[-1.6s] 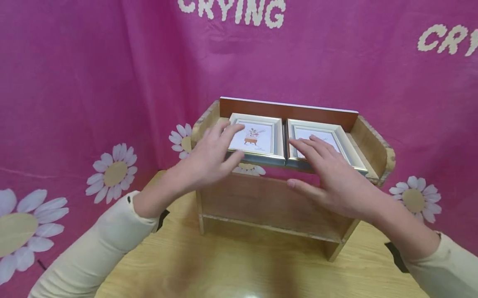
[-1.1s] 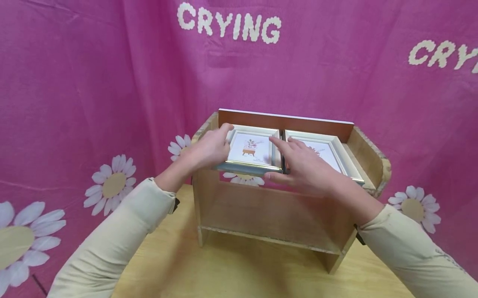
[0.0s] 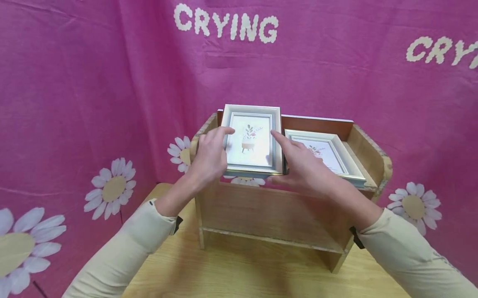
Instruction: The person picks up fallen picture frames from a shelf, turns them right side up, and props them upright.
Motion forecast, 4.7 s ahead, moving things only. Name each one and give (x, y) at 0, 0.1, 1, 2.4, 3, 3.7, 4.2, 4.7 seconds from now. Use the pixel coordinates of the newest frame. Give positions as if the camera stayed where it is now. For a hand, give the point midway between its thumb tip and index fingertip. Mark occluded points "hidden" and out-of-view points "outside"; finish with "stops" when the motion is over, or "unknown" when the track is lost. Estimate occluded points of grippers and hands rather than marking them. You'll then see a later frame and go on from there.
cream and blue picture frame: (250, 141) (251, 138) (254, 118) (254, 117) (252, 116) (251, 118) (248, 118) (246, 118)
left hand: (232, 140) (231, 138) (230, 125) (224, 123) (223, 125) (224, 129) (226, 132) (230, 135)
right hand: (270, 155) (270, 153) (282, 127) (286, 121) (284, 118) (283, 116) (278, 113) (274, 110)

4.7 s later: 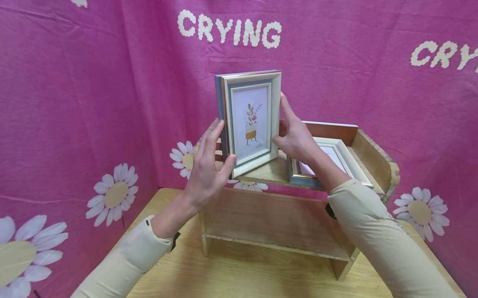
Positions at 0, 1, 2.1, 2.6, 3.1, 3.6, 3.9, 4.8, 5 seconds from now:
cream and blue picture frame: (250, 123) (257, 122) (256, 126) (255, 125) (258, 125) (258, 127) stops
left hand: (234, 140) (246, 141) (239, 145) (244, 149) (245, 146) (240, 148) (241, 149) (238, 153) (238, 153)
right hand: (278, 115) (279, 114) (248, 98) (247, 99) (247, 98) (245, 100) (244, 100) (240, 105) (239, 103)

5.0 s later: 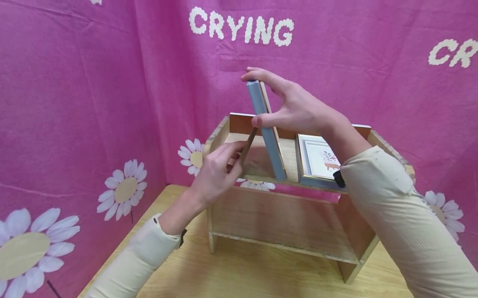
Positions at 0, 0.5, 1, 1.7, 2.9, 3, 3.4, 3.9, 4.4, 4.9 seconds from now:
cream and blue picture frame: (269, 129) (268, 128) (268, 129) (267, 128) (266, 126) (265, 126) (265, 123) stops
left hand: (248, 153) (248, 146) (250, 145) (246, 140) (246, 144) (256, 148) (263, 145) (261, 146) (252, 144) (248, 144)
right hand: (250, 102) (253, 96) (254, 97) (248, 95) (245, 93) (245, 93) (246, 88) (251, 81) (251, 79) (257, 79)

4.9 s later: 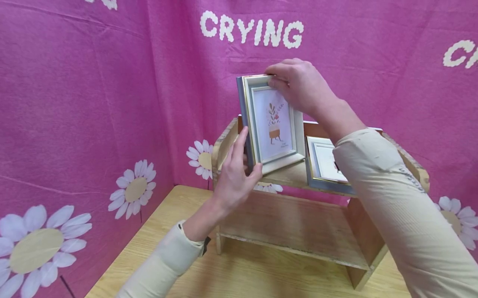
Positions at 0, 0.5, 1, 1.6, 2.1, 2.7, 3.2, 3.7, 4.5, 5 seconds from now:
left hand: (257, 145) (255, 145) (250, 142) (245, 139) (244, 137) (243, 136) (242, 137) (240, 137) (242, 138) (262, 138)
right hand: (267, 81) (274, 81) (279, 80) (283, 80) (289, 80) (291, 81) (291, 81) (290, 81) (303, 82) (333, 91)

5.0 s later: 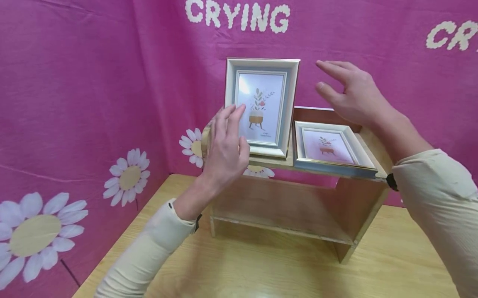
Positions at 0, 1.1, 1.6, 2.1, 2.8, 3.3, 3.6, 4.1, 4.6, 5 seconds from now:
cream and blue picture frame: (329, 147) (330, 147) (329, 147) (331, 145) (336, 134) (339, 133) (341, 131) (341, 122) (346, 116) (351, 115)
left hand: (247, 123) (311, 145) (314, 149) (312, 150) (313, 152) (314, 151) (314, 151) (313, 148) (314, 149) (313, 142)
right hand: (315, 76) (355, 136) (358, 144) (365, 143) (371, 151) (373, 149) (372, 143) (377, 134) (389, 107) (389, 106)

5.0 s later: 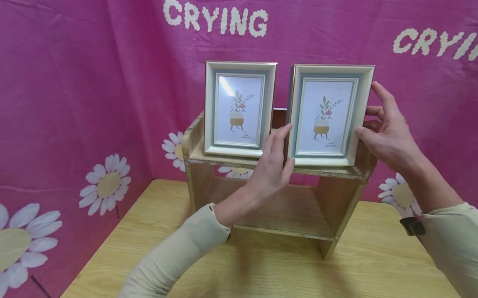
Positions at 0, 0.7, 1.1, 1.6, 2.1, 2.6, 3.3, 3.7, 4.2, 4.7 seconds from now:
cream and blue picture frame: (326, 116) (329, 116) (328, 114) (326, 113) (327, 113) (332, 111) (334, 110) (335, 110) (336, 110) (332, 111)
left hand: (292, 142) (292, 141) (293, 143) (297, 145) (302, 147) (309, 148) (315, 148) (320, 150) stops
right hand: (359, 106) (367, 80) (358, 82) (352, 83) (352, 83) (352, 82) (349, 81) (348, 81) (360, 75) (334, 83)

